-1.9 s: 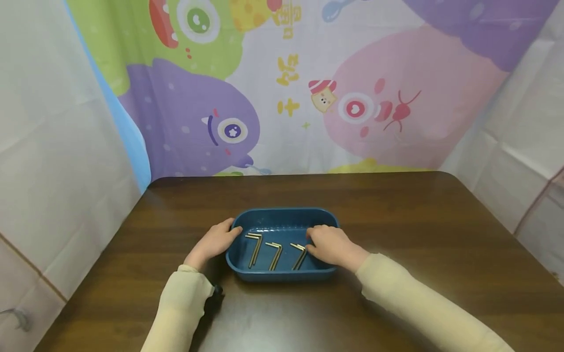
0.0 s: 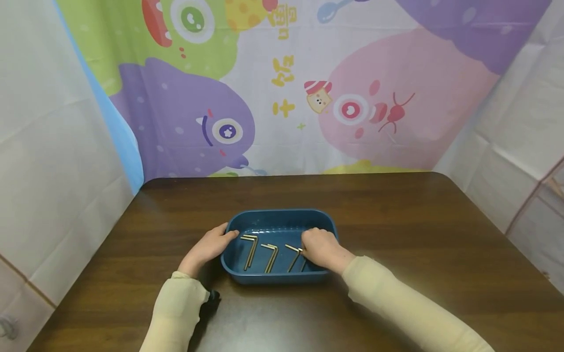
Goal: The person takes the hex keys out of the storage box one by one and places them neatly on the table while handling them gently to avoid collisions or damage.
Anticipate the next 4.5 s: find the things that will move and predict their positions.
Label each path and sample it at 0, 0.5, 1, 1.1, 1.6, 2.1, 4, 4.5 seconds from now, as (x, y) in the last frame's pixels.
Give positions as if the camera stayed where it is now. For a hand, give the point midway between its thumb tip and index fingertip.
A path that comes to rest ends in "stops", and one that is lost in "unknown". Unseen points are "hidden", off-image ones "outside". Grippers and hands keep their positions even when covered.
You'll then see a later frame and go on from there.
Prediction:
gold L-shaped hex key: (306, 261) (305, 259) (303, 256) (303, 254) (303, 247) (308, 237) (347, 240) (346, 245)
right hand: (301, 248) (303, 242) (297, 238) (297, 237) (294, 236) (303, 224) (337, 225) (336, 229)

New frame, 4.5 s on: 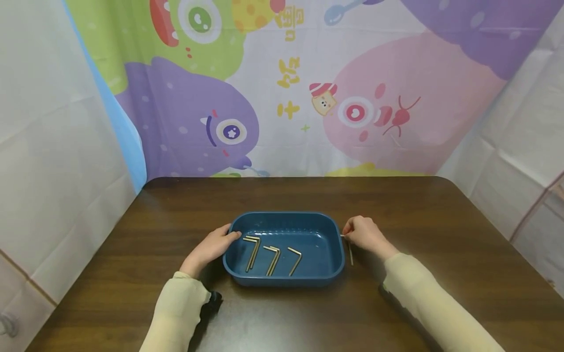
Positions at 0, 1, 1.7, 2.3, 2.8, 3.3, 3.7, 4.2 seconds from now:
right hand: (340, 231) (343, 233) (342, 229) (320, 217) (297, 238) (292, 249) (293, 252) (295, 252)

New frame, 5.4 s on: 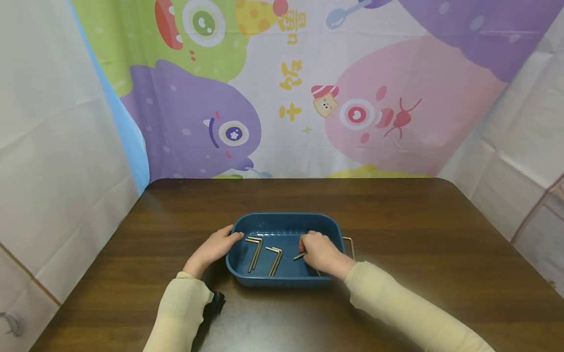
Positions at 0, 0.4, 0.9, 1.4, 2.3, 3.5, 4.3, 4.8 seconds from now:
gold L-shaped hex key: (309, 257) (312, 255) (313, 250) (316, 246) (324, 239) (345, 212) (357, 227) (359, 237)
right hand: (301, 250) (302, 248) (305, 243) (309, 239) (318, 229) (339, 203) (350, 212) (349, 221)

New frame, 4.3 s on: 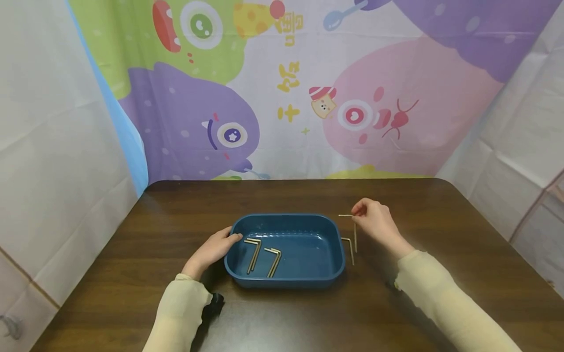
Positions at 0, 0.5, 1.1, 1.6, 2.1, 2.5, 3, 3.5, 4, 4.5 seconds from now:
gold L-shaped hex key: (355, 228) (357, 237) (355, 241) stops
right hand: (348, 213) (348, 222) (347, 227) (348, 230) (347, 231) (346, 232) (346, 232) (348, 228) (337, 216) (308, 226)

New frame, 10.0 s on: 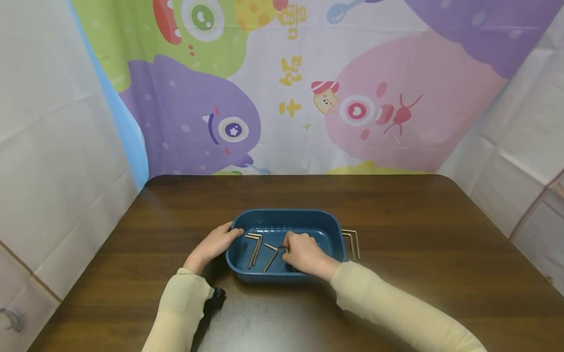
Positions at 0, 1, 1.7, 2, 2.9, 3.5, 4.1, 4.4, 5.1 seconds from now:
gold L-shaped hex key: (288, 254) (308, 235) (322, 226) (333, 222) (359, 219) (363, 227) (363, 231) stops
right hand: (283, 248) (301, 224) (314, 216) (325, 212) (351, 210) (354, 217) (355, 223) stops

